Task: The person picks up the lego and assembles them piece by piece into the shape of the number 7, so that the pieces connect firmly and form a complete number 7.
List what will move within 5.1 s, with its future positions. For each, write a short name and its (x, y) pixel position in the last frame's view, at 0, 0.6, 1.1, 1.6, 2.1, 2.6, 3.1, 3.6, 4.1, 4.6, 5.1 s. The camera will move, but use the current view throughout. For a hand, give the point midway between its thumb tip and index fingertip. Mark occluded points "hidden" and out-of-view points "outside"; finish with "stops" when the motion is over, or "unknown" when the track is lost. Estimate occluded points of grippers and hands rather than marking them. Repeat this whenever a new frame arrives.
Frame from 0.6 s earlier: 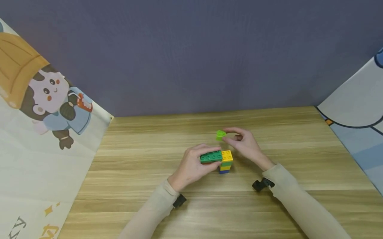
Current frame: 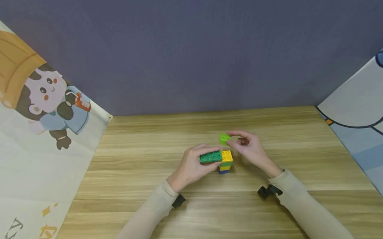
small lime green lego brick: (224, 139) (228, 143) (229, 149) (227, 153) stops
left hand: (222, 158) (223, 158) (222, 158) (222, 158) (223, 158) (225, 156) (226, 158) (226, 158) (226, 158) (215, 159) (210, 162)
right hand: (230, 139) (235, 144) (236, 150) (233, 154) (232, 157) stops

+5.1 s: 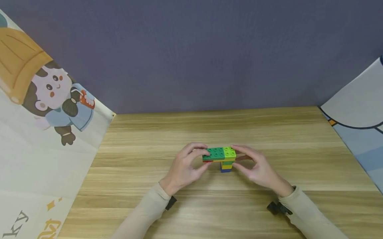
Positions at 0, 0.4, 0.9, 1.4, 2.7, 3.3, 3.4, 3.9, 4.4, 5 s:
small lime green lego brick: (229, 153) (229, 153) (229, 150) (226, 144) (220, 135) (217, 134) (217, 133) (218, 134) stops
multicolored 7-shaped lego assembly: (223, 159) (223, 159) (224, 157) (223, 156) (218, 145) stops
left hand: (211, 160) (210, 159) (211, 157) (208, 149) (204, 139) stops
right hand: (235, 158) (236, 157) (237, 155) (234, 152) (226, 142) stops

